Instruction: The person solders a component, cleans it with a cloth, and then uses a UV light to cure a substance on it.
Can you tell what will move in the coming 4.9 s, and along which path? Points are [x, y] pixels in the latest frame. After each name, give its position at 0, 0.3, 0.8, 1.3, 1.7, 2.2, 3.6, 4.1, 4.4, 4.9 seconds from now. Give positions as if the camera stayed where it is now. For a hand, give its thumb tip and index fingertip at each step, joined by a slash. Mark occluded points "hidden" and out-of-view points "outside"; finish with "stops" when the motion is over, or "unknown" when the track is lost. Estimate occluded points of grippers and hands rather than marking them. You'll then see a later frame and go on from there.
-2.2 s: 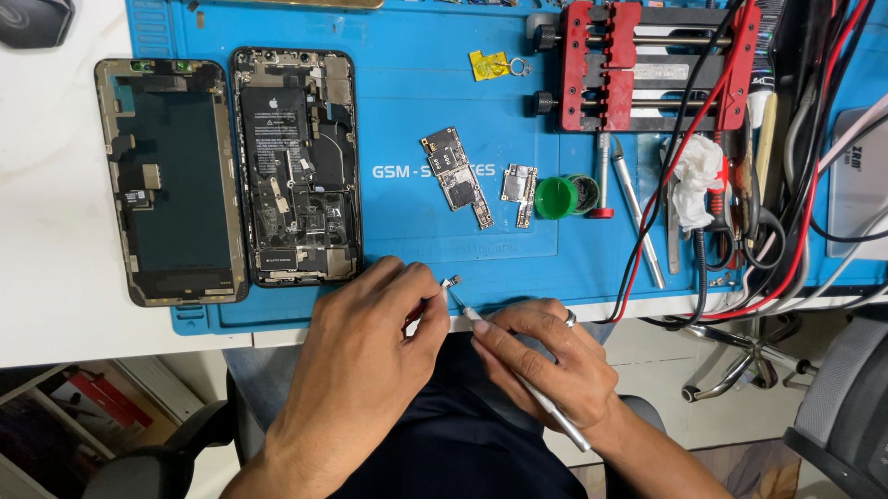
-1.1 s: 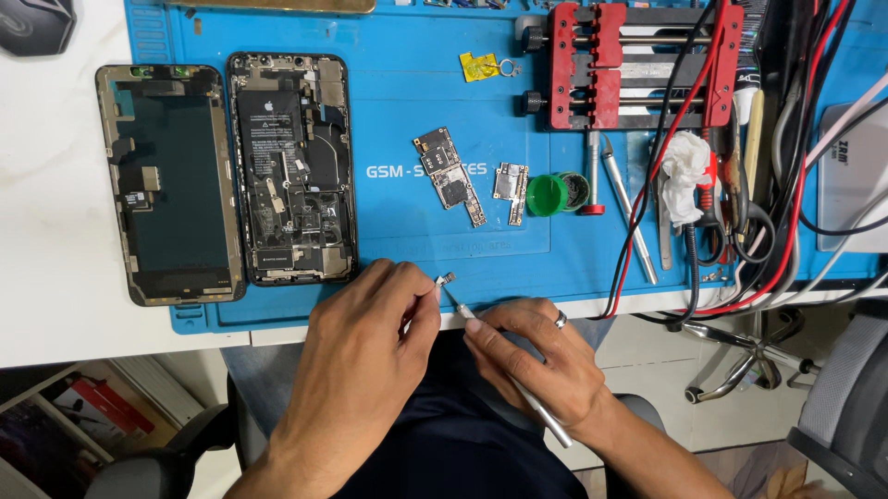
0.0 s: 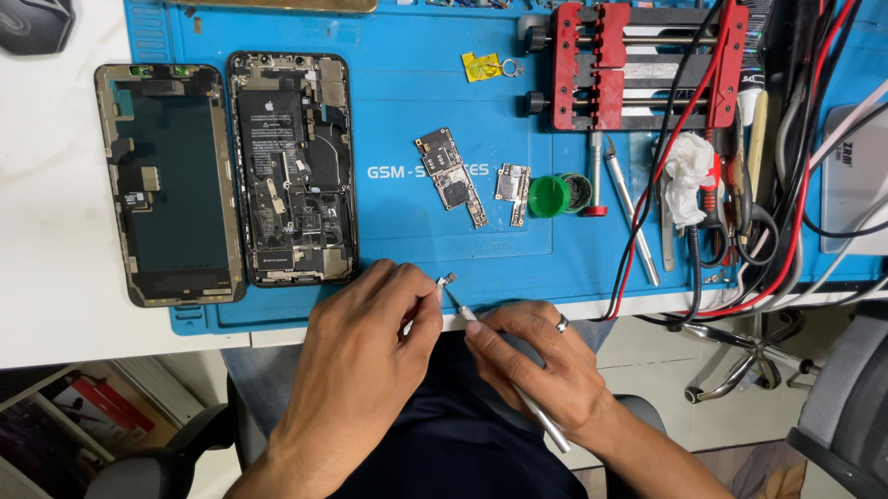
silver craft knife: [511, 377] [508, 378] [514, 384] [517, 383] [527, 386] [791, 385] hidden hidden hidden hidden
red circuit board holder: [644, 67] [644, 67] [644, 67] [644, 67] [644, 67] [644, 67] [644, 67] [644, 67] [639, 71] [647, 9]
left hand: [433, 300]/[425, 323] [436, 300]/[425, 324] [433, 285]/[458, 294] [447, 278]/[440, 304] [436, 250]/[435, 272] [433, 359]/[433, 357] outside outside [410, 10]/outside [409, 460]/[416, 460]
right hand: [476, 345]/[475, 331] [476, 347]/[475, 332] [476, 346]/[475, 334] [476, 343]/[475, 334] [481, 353]/[483, 338] [772, 359]/[822, 362] [487, 275]/[469, 238] [736, 222]/[734, 207] [634, 152]/outside [629, 131]/outside

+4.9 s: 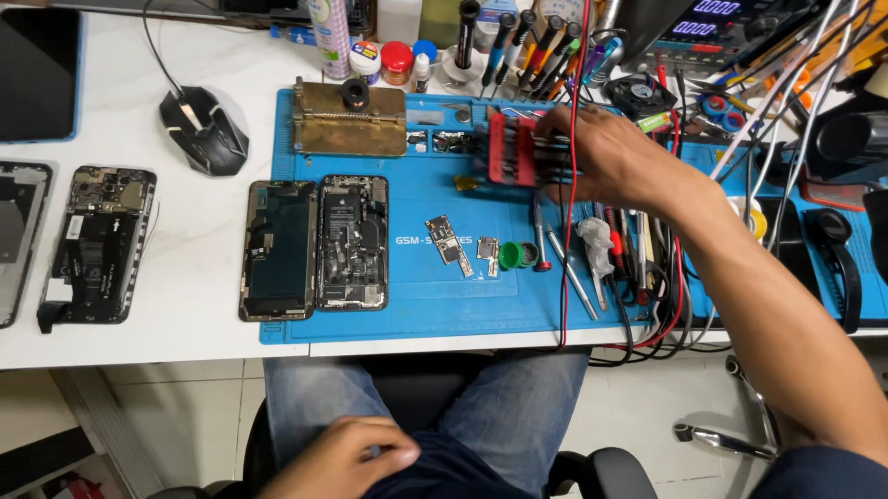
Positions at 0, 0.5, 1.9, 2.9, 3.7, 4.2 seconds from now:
small connector with red and black wires: hidden hidden [424, 371] [487, 494] [508, 471] outside
red circuit board holder: [541, 150] [478, 131] [506, 226] stops
left hand: [417, 461]/[422, 468] [430, 400]/[434, 398] [434, 385]/[427, 367] outside/[495, 496] [496, 481]/[498, 483] outside
right hand: [552, 211]/[545, 143] [500, 165]/[491, 128] [526, 446]/[516, 431] outside/[489, 496] [506, 479]/[526, 466] [520, 497]/[542, 498]

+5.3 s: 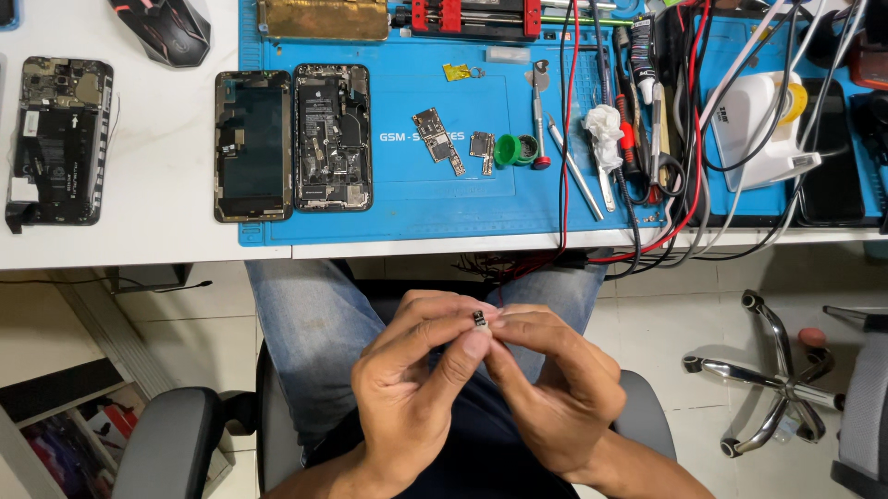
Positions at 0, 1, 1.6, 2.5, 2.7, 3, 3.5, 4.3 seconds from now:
small connector with red and black wires: [480, 320] [493, 352] [500, 352] [507, 353] [508, 353] [514, 351] [509, 345] [497, 340]
left hand: [482, 341]/[490, 337] [513, 386]/[486, 344] [480, 372]/[490, 360] [493, 359]/[498, 349] [504, 363]/[498, 351] [508, 365]/[506, 346] [498, 350]/[502, 350] [485, 349]/[501, 323]
right hand: [483, 351]/[500, 340] [518, 351]/[516, 347] [511, 349]/[523, 344] [516, 362]/[531, 355] [519, 361]/[531, 357] [525, 362]/[539, 352] [519, 359]/[538, 348] [522, 340]/[523, 348]

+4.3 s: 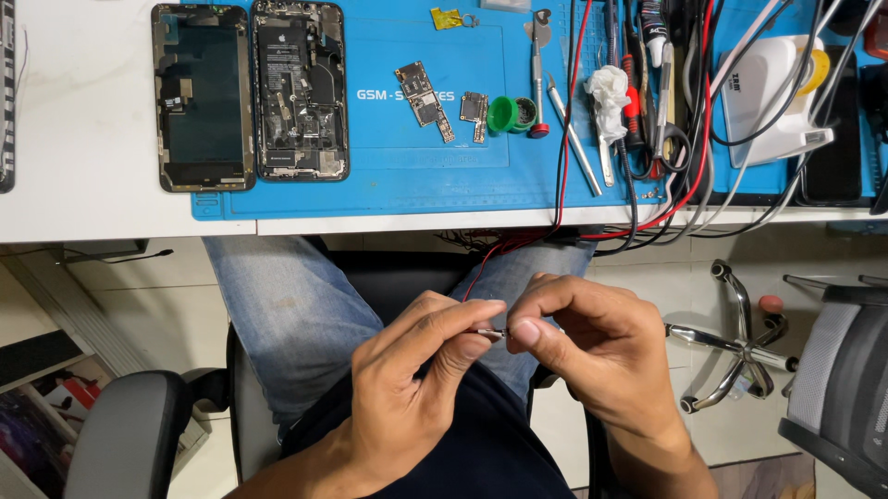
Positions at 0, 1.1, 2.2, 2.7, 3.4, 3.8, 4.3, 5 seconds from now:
small connector with red and black wires: [493, 333] [493, 329] [491, 308] [490, 299] [495, 299] [495, 300] [500, 307] [494, 311]
left hand: [480, 344]/[498, 315] [500, 344]/[500, 331] [479, 321]/[476, 314] [479, 311]/[481, 306] [486, 311]/[487, 311] [481, 314]/[486, 312] [491, 324]/[493, 315] [486, 326]/[488, 324]
right hand: [520, 333]/[520, 340] [515, 328]/[519, 334] [525, 297]/[517, 316] [502, 301]/[504, 312] [504, 309]/[508, 309] [499, 311]/[505, 313] [506, 316]/[512, 319] [499, 314]/[506, 322]

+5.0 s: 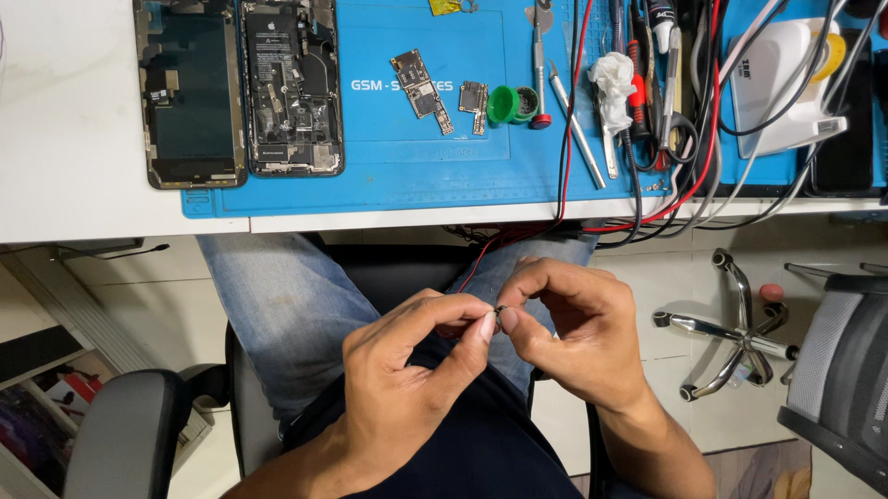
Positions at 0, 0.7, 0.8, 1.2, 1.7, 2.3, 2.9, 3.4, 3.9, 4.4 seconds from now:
small connector with red and black wires: [497, 312] [476, 292] [467, 274] [461, 247] [432, 201] [423, 195] [420, 181] [446, 81] [463, 68] [470, 66]
left hand: [488, 327]/[490, 325] [469, 312]/[473, 307] [458, 298]/[464, 289] [445, 270]/[451, 258] [423, 221]/[428, 210] [418, 210]/[413, 194] [408, 186]/[414, 190] [423, 91]/[425, 104] [443, 67]/[448, 63] [455, 72]/[451, 77]
right hand: [502, 314]/[508, 322] [546, 347]/[532, 339] [562, 435]/[572, 456] unknown

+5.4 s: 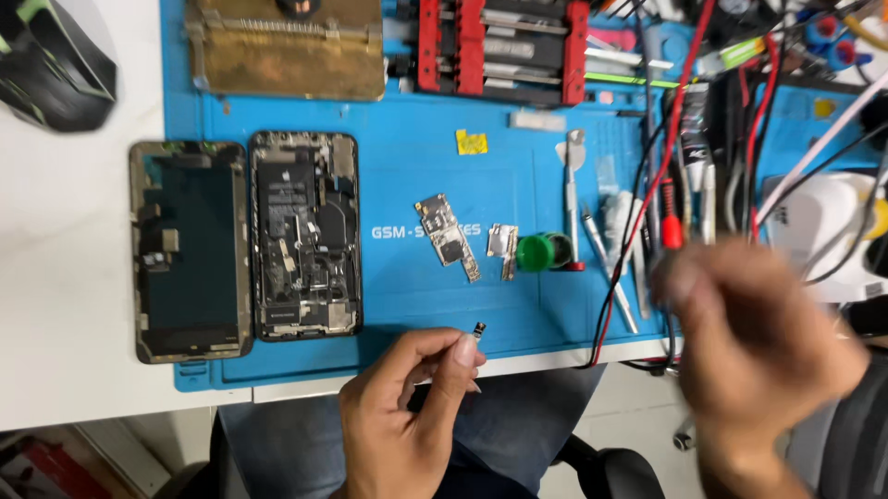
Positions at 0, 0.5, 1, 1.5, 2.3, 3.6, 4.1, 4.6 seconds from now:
small coil of solder wire: [498, 281] [498, 350] [490, 348] stops
left hand: [467, 354]/[474, 357] [460, 344]/[464, 347] stops
right hand: [677, 270]/[685, 269] [504, 359]/[518, 345] [496, 354]/[511, 341] [494, 353]/[508, 339] stops

